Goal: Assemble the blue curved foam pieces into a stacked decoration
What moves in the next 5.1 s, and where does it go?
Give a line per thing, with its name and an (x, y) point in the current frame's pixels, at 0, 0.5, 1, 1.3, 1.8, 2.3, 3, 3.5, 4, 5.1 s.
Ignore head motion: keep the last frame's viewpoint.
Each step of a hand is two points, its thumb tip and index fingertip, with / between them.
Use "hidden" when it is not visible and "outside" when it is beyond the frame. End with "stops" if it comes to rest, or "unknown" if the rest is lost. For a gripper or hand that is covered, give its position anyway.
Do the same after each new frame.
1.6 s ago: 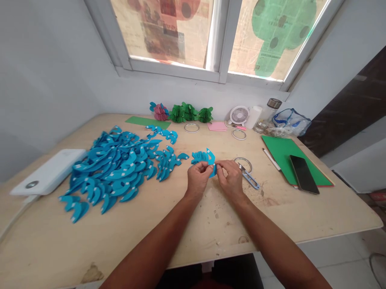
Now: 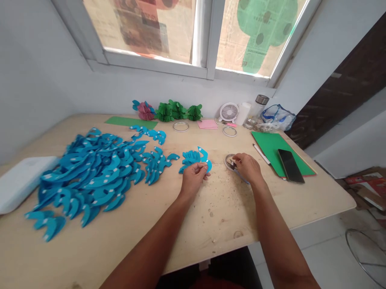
right hand: (238, 162)/(232, 161) (236, 164)/(230, 164) (237, 165)/(231, 166) (236, 165)/(232, 167) (237, 161)/(236, 161) (235, 161)/(234, 164) (234, 164)/(232, 167) stops

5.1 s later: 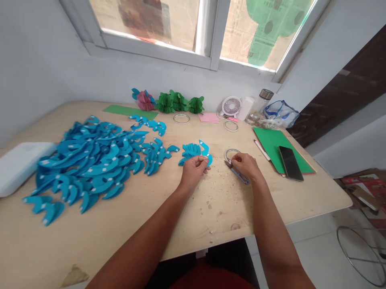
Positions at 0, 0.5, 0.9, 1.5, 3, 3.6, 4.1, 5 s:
blue-handled thread snips: (238, 173) (237, 174) (231, 168) (230, 168) (217, 169) (215, 170) (211, 172) (209, 171)
right hand: (235, 162)/(232, 163) (231, 165)/(231, 165) (230, 167)/(227, 161) (231, 166)/(227, 162) (221, 158)/(219, 158) (218, 160)/(213, 159) (217, 161)/(216, 164) (218, 161)/(216, 163)

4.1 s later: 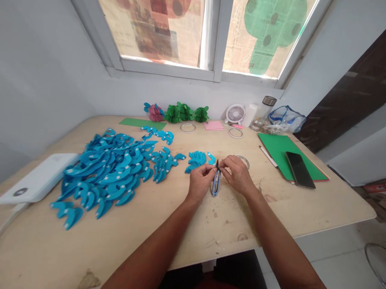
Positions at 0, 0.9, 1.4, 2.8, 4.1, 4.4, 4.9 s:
right hand: (222, 168)/(221, 170) (223, 168)/(221, 170) (224, 166)/(222, 165) (223, 168)/(225, 151) stops

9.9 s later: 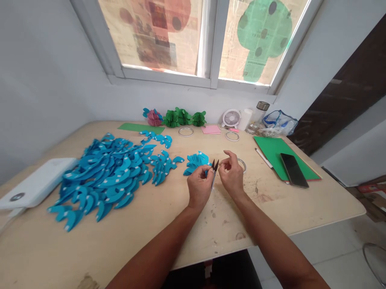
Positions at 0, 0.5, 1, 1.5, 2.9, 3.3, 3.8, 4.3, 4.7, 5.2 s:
blue curved foam piece with white dots: (204, 158) (209, 161) (210, 163) (210, 164) (206, 157) (208, 158) (211, 156) stops
blue-handled thread snips: (213, 174) (216, 179) (229, 178) (230, 175) (225, 188) stops
left hand: (211, 170)/(212, 170) (216, 170)/(217, 170) (216, 171)/(216, 168) (215, 172)/(216, 168) (210, 169)/(207, 166) (211, 169)/(205, 165) (211, 169)/(211, 170) stops
right hand: (224, 166)/(225, 152) (223, 159)/(225, 149) (231, 157)/(234, 149) (236, 155)/(237, 147) (222, 164)/(216, 163) (219, 167)/(213, 169) stops

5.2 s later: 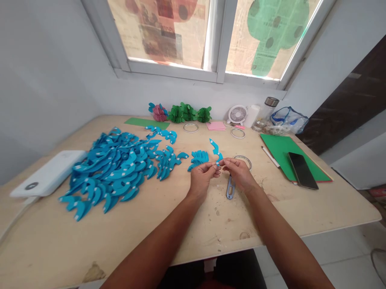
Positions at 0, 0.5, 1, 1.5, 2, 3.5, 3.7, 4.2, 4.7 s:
blue curved foam piece with white dots: (217, 150) (216, 149) (216, 150) (216, 150) (214, 151) (220, 158) (218, 157) (215, 154) (208, 150)
left hand: (218, 165)/(218, 166) (218, 165)/(218, 165) (218, 166)/(218, 165) (218, 166)/(218, 165) (216, 166)/(217, 167) (219, 169)/(219, 172) (218, 168)/(218, 170) (214, 166)/(214, 167) (208, 162)/(207, 164)
right hand: (225, 162)/(220, 164) (224, 162)/(220, 165) (224, 162)/(221, 164) (224, 162)/(221, 165) (221, 164)/(217, 166) (230, 158)/(229, 151) (232, 158)/(227, 157) (231, 157)/(227, 159) (222, 183)/(219, 185)

